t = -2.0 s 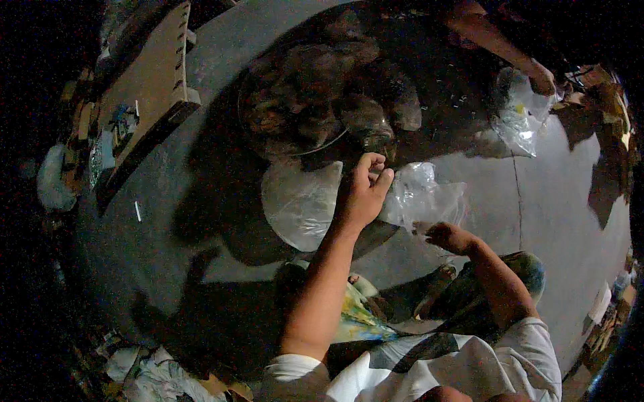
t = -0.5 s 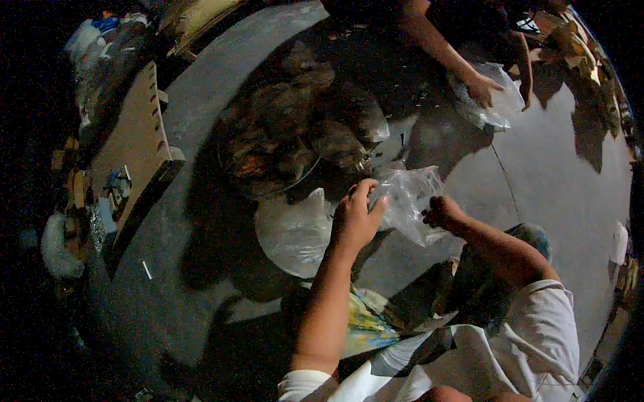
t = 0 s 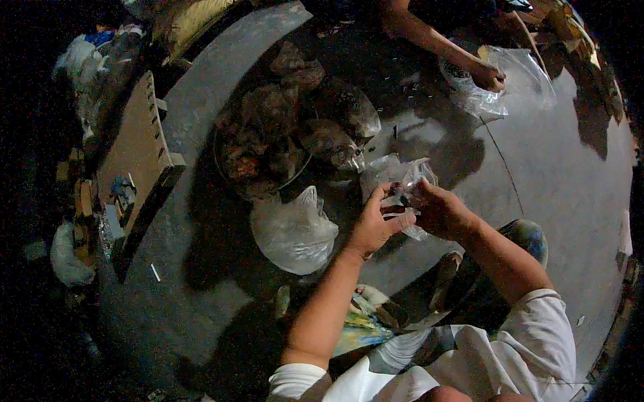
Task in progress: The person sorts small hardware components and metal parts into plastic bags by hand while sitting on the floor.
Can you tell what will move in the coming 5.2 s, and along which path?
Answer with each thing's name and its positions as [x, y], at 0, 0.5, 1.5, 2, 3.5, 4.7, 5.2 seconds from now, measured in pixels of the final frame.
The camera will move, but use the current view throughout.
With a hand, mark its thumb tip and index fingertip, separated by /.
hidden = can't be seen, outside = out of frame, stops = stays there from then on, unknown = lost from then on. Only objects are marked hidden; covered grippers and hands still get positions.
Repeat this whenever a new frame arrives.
small clear bag with dark parts: [406, 191] [390, 180] [390, 176] [390, 177] [386, 184] stops
left hand: [413, 214]/[403, 188] [382, 197]/[382, 194] [382, 202]/[373, 185] [384, 203]/[371, 181] [394, 212]/[365, 185] [371, 204]/[366, 189] [372, 200]/[365, 190]
right hand: [426, 178]/[402, 186] [420, 166]/[393, 171] [417, 164]/[407, 166] [414, 169]/[406, 168] [402, 182]/[402, 185] [399, 186]/[397, 188] [398, 186]/[397, 188]

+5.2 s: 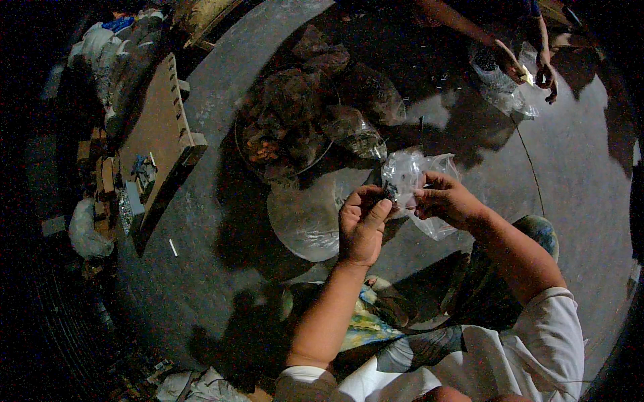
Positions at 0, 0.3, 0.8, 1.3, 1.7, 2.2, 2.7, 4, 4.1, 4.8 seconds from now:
small clear bag with dark parts: [401, 182] [400, 181] [398, 184] [400, 186] [401, 204] [401, 210] hidden hidden hidden hidden
left hand: [387, 203]/[381, 191] [386, 205]/[378, 192] [381, 202]/[374, 189] [386, 197]/[383, 191] [386, 203]/[388, 201] [395, 207]/[382, 189] [399, 202]/[391, 189] [373, 221]/[365, 210] [372, 224]/[364, 213] [376, 244]/[366, 233]
right hand: [418, 188]/[416, 190] [417, 191]/[413, 190] [418, 192]/[412, 190] [421, 184]/[413, 188] [425, 186]/[419, 198] [422, 207]/[418, 204] [455, 195]/[448, 192] [397, 186]/[406, 181] [393, 197]/[396, 192] [380, 222]/[382, 217]

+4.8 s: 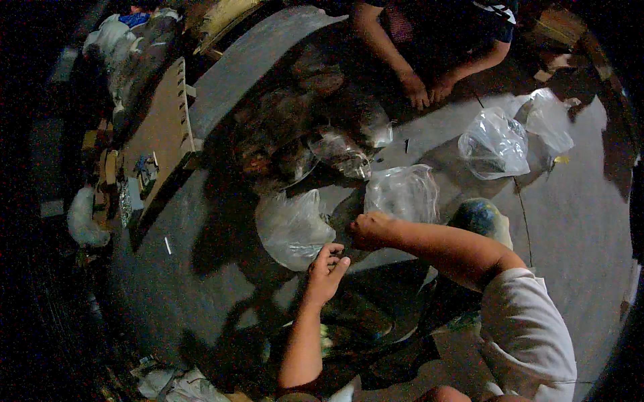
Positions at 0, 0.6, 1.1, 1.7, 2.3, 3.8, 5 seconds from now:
large clear plastic bag: [402, 195] [402, 195] [402, 195] [402, 192] [403, 220] [394, 208] [394, 208]
white plastic carrier bag: [293, 228] [293, 228] [293, 228] [293, 228] [286, 226] [235, 255] [235, 255]
clear bag of metal hardware: [340, 153] [340, 153] [340, 153] [340, 153] [340, 153] [340, 213] [336, 195]
left hand: [348, 260]/[341, 249] [349, 274]/[341, 260] [352, 272]/[339, 253] [272, 276]/[257, 259] [301, 234]/[287, 215] [313, 225]/[310, 222] [304, 215]/[299, 214]
right hand: [358, 240]/[361, 235] [355, 248]/[356, 239] [343, 246]/[338, 238] [365, 215]/[363, 206] [382, 189]/[382, 180] [372, 160]/[375, 151] [368, 177]/[370, 181]

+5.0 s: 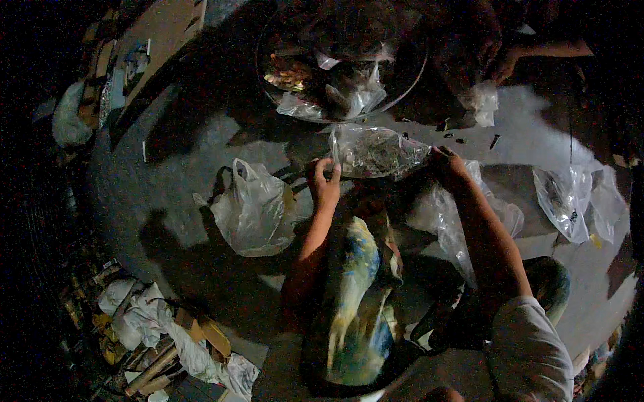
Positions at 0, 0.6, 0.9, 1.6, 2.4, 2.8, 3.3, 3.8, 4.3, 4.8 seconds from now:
clear bag of metal hardware: [378, 152] [376, 158] [375, 161] [298, 174] stops
small bag of silver parts: [356, 98] [356, 98] [356, 98] [345, 87] [322, 104] [311, 98] [329, 139] [399, 190] stops
open bag of flat metal plates: hidden hidden hidden hidden [364, 76] [364, 76] [364, 76] [364, 76] [381, 72] [366, 47]
left hand: [333, 165]/[324, 160] [342, 179]/[341, 176] [338, 187]/[336, 182] [353, 106]/[338, 78] [300, 108]/[293, 102] [284, 101]/[292, 95] [299, 135]/[315, 125] [354, 117]/[346, 111] [367, 69]/[338, 71] [356, 48]/[349, 56]
right hand: [428, 149]/[428, 155] [428, 160]/[428, 165] [425, 173]/[422, 173] [413, 178]/[417, 176] [416, 180]/[420, 179] [418, 181]/[422, 179] [408, 170]/[403, 166] [422, 172]/[426, 163] [396, 70]/[407, 58] [398, 44]/[397, 36]

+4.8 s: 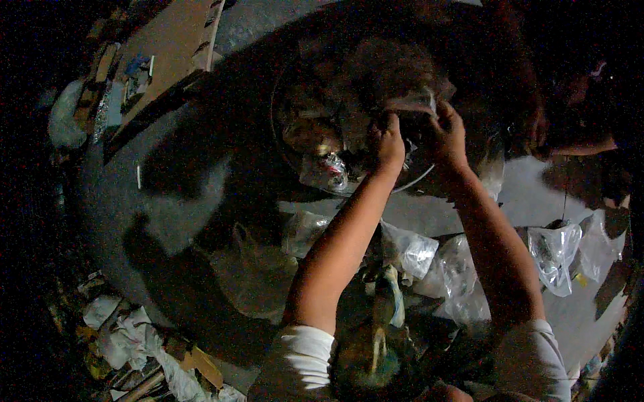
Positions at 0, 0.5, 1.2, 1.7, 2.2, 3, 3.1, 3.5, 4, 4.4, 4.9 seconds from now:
open bag of flat metal plates: [415, 126] [475, 219] [450, 225] [447, 219] [451, 228] [444, 220] [443, 219] [439, 216] [442, 220] [446, 216] [449, 222]
left hand: [398, 113]/[386, 114] [442, 197]/[448, 186] [437, 221]/[426, 223] [437, 228]/[426, 221] [434, 232]/[427, 223] [357, 156]/[340, 151] [354, 152]/[340, 150] [356, 144]/[349, 138] [414, 218]/[415, 212] [459, 230]/[459, 222] [413, 186]/[414, 164]
right hand: [440, 116]/[440, 106] [488, 193]/[475, 180] [474, 212]/[475, 206] [445, 222]/[456, 209] [481, 240]/[488, 234] [410, 165]/[404, 135] [412, 165]/[403, 135] [436, 154]/[433, 149] [459, 239]/[457, 230] [464, 238]/[465, 221] [475, 236]/[478, 216]

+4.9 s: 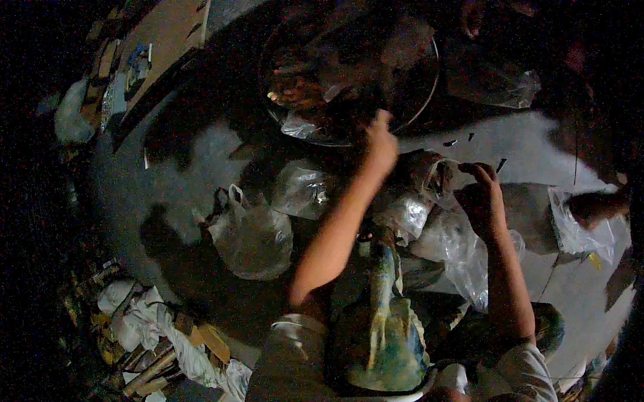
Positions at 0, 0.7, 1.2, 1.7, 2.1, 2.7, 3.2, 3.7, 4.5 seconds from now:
open bag of flat metal plates: [435, 176] [432, 173] [432, 180] [432, 180] [432, 180] [432, 180] [456, 185] [450, 182] [441, 180]
bunch of shiny metal plates: hidden hidden [346, 108] [344, 116] hidden hidden hidden [446, 184] hidden
left hand: [394, 142]/[394, 119] [360, 118]/[361, 111] [330, 113]/[335, 106] [358, 123]/[355, 110] [369, 115]/[362, 107] [356, 111]/[352, 105] [450, 191]/[447, 179] [449, 182]/[442, 157] [357, 117]/[350, 103]
right hand: [467, 193]/[468, 169] [462, 195]/[465, 174] [425, 111]/[424, 101] [421, 92]/[421, 86] [466, 120]/[461, 118] [467, 188]/[468, 175] [461, 195]/[457, 168] stops

